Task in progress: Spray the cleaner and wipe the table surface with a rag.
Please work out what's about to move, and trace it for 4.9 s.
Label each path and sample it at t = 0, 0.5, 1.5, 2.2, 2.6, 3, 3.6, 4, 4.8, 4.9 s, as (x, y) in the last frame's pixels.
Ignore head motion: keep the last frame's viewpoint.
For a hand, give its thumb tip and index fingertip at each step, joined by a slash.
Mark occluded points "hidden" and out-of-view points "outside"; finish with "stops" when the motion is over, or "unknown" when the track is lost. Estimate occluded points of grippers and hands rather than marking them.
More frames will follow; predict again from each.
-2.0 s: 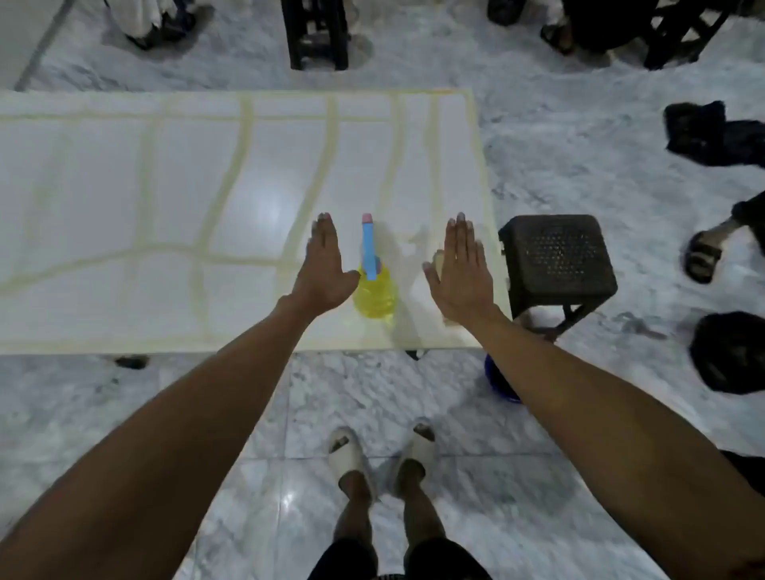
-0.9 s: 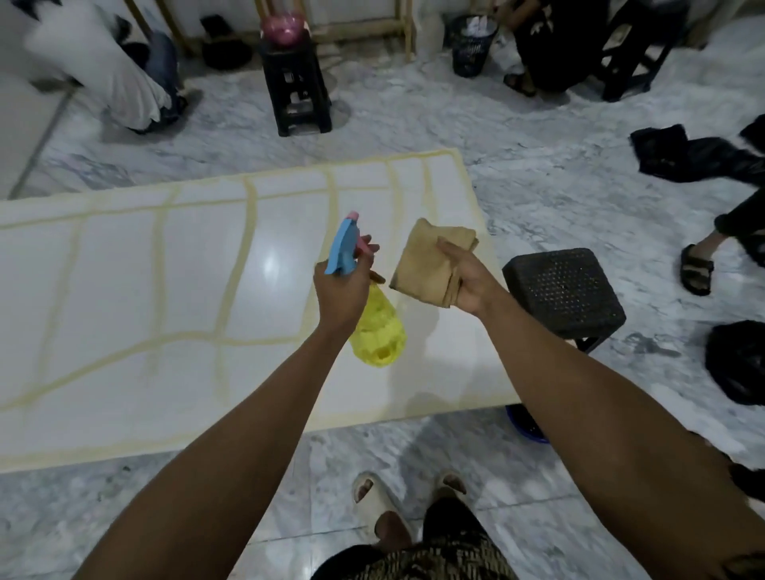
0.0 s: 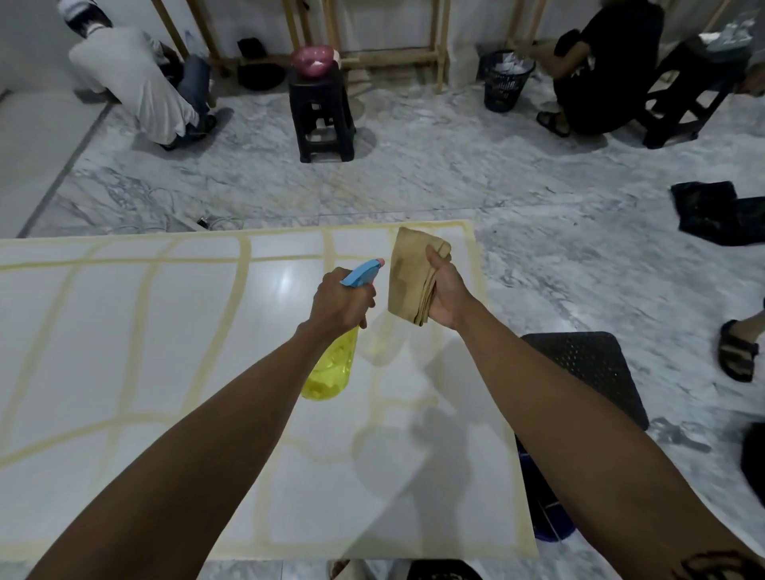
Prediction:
yellow spray bottle with blue nozzle: (337, 348) (356, 334) (347, 297) (307, 433) (291, 470) (300, 342) (294, 331) (258, 433) (175, 428) (182, 394)
folded tan rag: (415, 275) (423, 263) (425, 240) (424, 383) (384, 440) (398, 232) (391, 273) (368, 376) (290, 375) (309, 314)
left hand: (367, 288)/(374, 284) (387, 283)/(385, 284) (364, 245)/(378, 232) (336, 371)/(357, 350) (323, 406)/(348, 379) (327, 291)/(342, 279) (320, 286)/(335, 278) (295, 375)/(308, 366) (210, 362)/(235, 340) (212, 333)/(238, 316)
right hand: (427, 248)/(403, 261) (436, 240)/(411, 252) (412, 257)/(411, 238) (410, 405)/(407, 373) (388, 422)/(387, 435) (404, 247)/(398, 237) (374, 286)/(376, 266) (345, 394)/(352, 362) (295, 352)/(299, 361) (308, 302)/(317, 308)

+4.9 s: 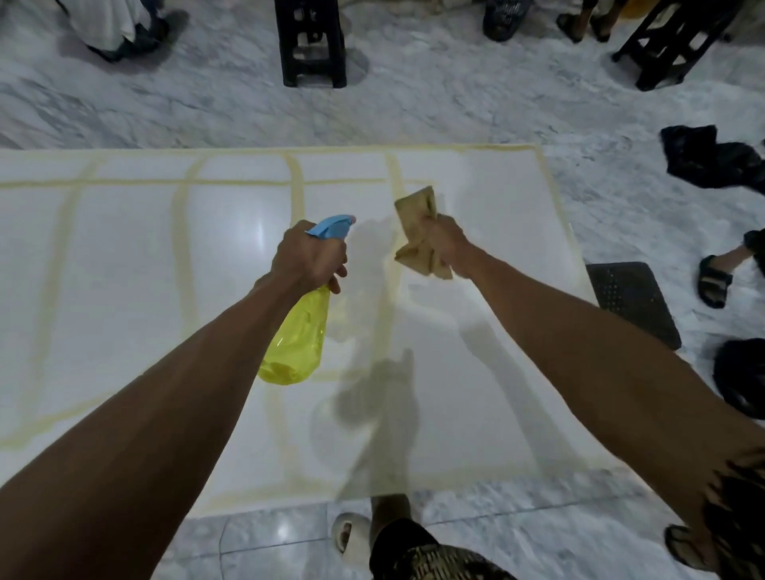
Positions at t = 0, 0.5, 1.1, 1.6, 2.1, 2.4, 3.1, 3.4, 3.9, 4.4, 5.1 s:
yellow spray bottle with blue nozzle: (302, 321) (312, 243) (304, 313) (268, 457) (178, 512) (130, 505) (77, 458) (145, 348) (233, 237) (233, 295) (122, 435)
folded tan rag: (421, 232) (406, 171) (400, 249) (381, 385) (304, 384) (266, 352) (224, 322) (292, 275) (377, 175) (346, 254) (253, 407)
left hand: (337, 248)/(348, 232) (337, 187)/(349, 176) (337, 249)/(349, 239) (310, 374)/(329, 358) (234, 430)/(264, 396) (181, 407)/(221, 386) (127, 360)/(153, 357) (178, 266)/(212, 249) (263, 180)/(285, 169) (270, 243)/(291, 232) (174, 364)/(206, 350)
right hand: (417, 218)/(416, 228) (387, 188)/(383, 165) (379, 268)/(376, 243) (354, 411)/(349, 375) (323, 354)/(284, 362) (286, 324)/(240, 335) (224, 321)/(208, 310) (297, 271)/(285, 263) (358, 185)/(361, 161) (321, 274)/(328, 248) (237, 406)/(250, 403)

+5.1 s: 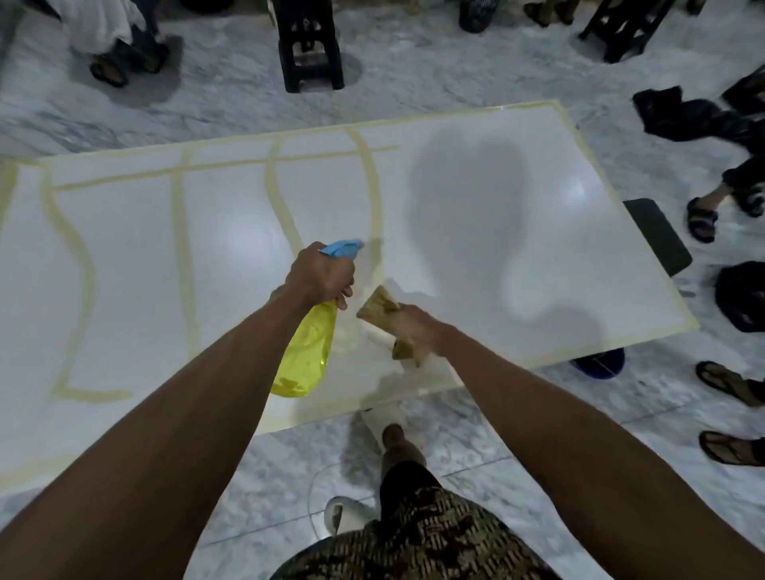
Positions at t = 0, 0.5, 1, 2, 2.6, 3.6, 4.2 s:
yellow spray bottle with blue nozzle: (310, 334) (309, 204) (298, 210) (293, 376) (219, 303) (205, 254) (180, 344)
folded tan rag: (388, 317) (378, 112) (368, 151) (387, 347) (314, 220) (318, 214) (297, 372)
left hand: (349, 267)/(356, 266) (330, 145)/(340, 138) (318, 159)/(331, 150) (323, 306)/(336, 294) (239, 225)/(260, 207) (230, 198)/(247, 188) (214, 282)/(229, 275)
right hand: (380, 313)/(381, 318) (389, 122)/(377, 110) (360, 171)/(356, 154) (373, 374)/(366, 349) (316, 203)/(312, 214) (292, 239)/(304, 219) (272, 389)/(280, 363)

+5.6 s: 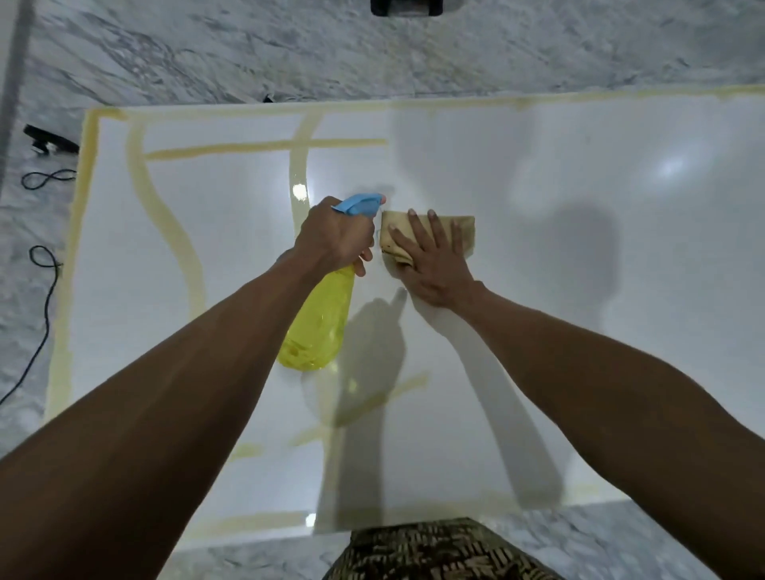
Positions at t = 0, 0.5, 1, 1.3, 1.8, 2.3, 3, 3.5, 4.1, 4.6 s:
yellow spray bottle with blue nozzle: (323, 301) (280, 452) (168, 558) (108, 486) (108, 350) (141, 321) (199, 242) (177, 259) (189, 400) (125, 564)
folded tan rag: (428, 236) (408, 394) (308, 437) (253, 296) (241, 214) (278, 200) (361, 141) (320, 140) (310, 277) (323, 439)
left hand: (360, 226)/(380, 206) (324, 367)/(337, 354) (217, 439)/(254, 412) (141, 358)/(185, 317) (138, 240)/(175, 240) (179, 221)/(215, 205) (221, 158)/(239, 137) (200, 182)/(221, 158) (215, 319)/(233, 311) (161, 476)/(194, 435)
right hand: (400, 268)/(397, 237) (375, 431)/(374, 386) (316, 409)/(289, 410) (274, 257)/(233, 276) (256, 166)/(224, 193) (302, 160)/(266, 180) (317, 143)/(334, 122) (286, 157)/(290, 133) (277, 310)/(282, 273) (291, 471)/(289, 426)

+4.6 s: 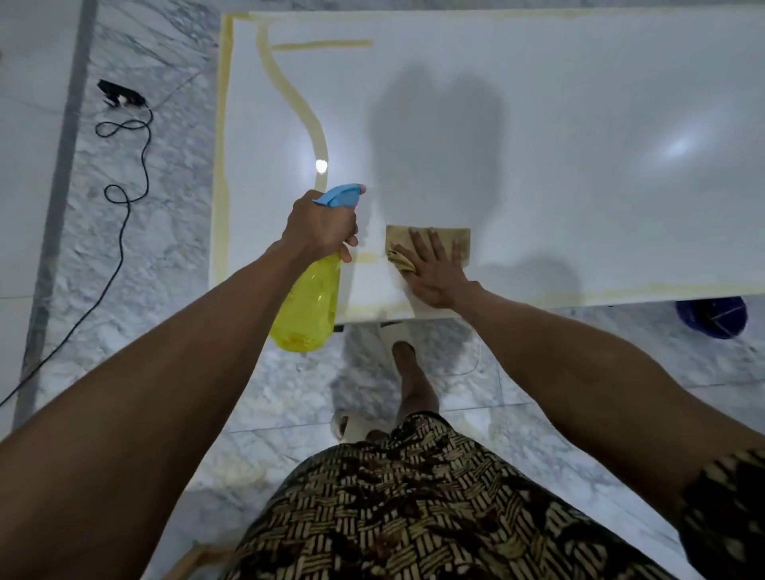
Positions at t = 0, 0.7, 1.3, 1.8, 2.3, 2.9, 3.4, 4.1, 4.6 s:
yellow spray bottle with blue nozzle: (311, 287) (244, 212) (255, 100) (250, 174) (221, 280) (190, 194) (201, 85) (190, 157) (173, 273)
folded tan rag: (428, 248) (354, 151) (359, 36) (358, 136) (349, 272) (317, 119) (287, 34) (304, 114) (308, 214)
left hand: (344, 214)/(361, 195) (272, 116)/(288, 117) (274, 28)/(283, 19) (275, 107)/(295, 93) (253, 213)/(267, 202) (211, 101)/(233, 91) (213, 12)/(230, 19) (204, 89)/(224, 64) (197, 204)/(220, 179)
right hand: (403, 271)/(398, 243) (354, 123)/(347, 152) (347, 57)/(343, 32) (339, 165)/(342, 137) (322, 296)/(330, 267) (311, 90)/(318, 112) (274, 54)/(269, 36) (280, 136)/(285, 117) (281, 241)/(284, 210)

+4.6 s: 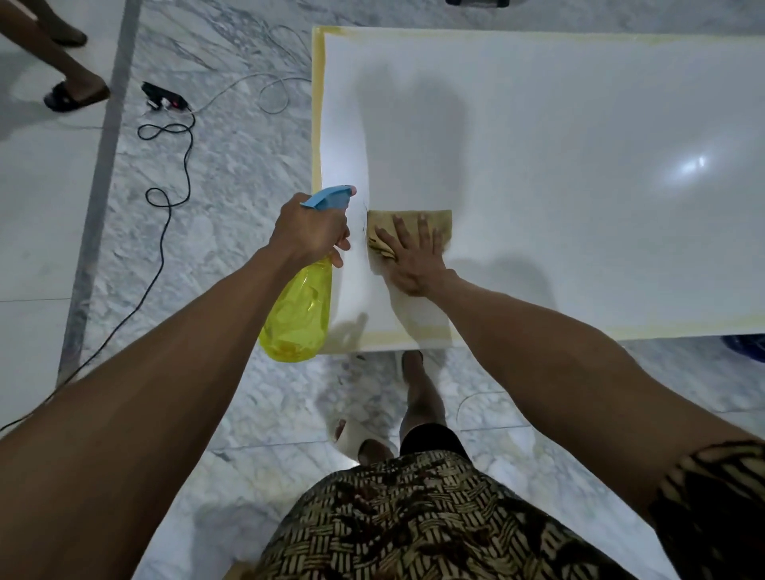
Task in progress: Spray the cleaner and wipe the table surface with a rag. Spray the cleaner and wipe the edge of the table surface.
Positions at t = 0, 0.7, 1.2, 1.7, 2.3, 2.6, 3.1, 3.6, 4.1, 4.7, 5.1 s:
yellow spray bottle with blue nozzle: (301, 294) (291, 299) (289, 213) (290, 107) (279, 135) (282, 184) (269, 330) (267, 322) (171, 310) (130, 163) (173, 74)
folded tan rag: (409, 233) (379, 296) (373, 137) outside (385, 89) (388, 150) (386, 270) (347, 308) (315, 219) (247, 68) (270, 31)
left hand: (331, 224)/(354, 200) (328, 222)/(353, 194) (343, 118)/(356, 124) (316, 38)/(331, 25) (303, 76)/(323, 56) (314, 123)/(332, 103) (306, 262)/(327, 239) (307, 242)/(323, 229) (214, 211)/(251, 164) (175, 71)/(200, 42) outside/(211, 2)
right hand: (381, 260)/(382, 228) (391, 298)/(390, 302) (397, 91)/(361, 112) outside/(408, 5) (360, 111)/(364, 99) (362, 173)/(366, 151) (361, 291)/(361, 261) (341, 308)/(350, 313) (336, 165)/(314, 185) (262, 8)/(229, 39) outside/(263, 11)

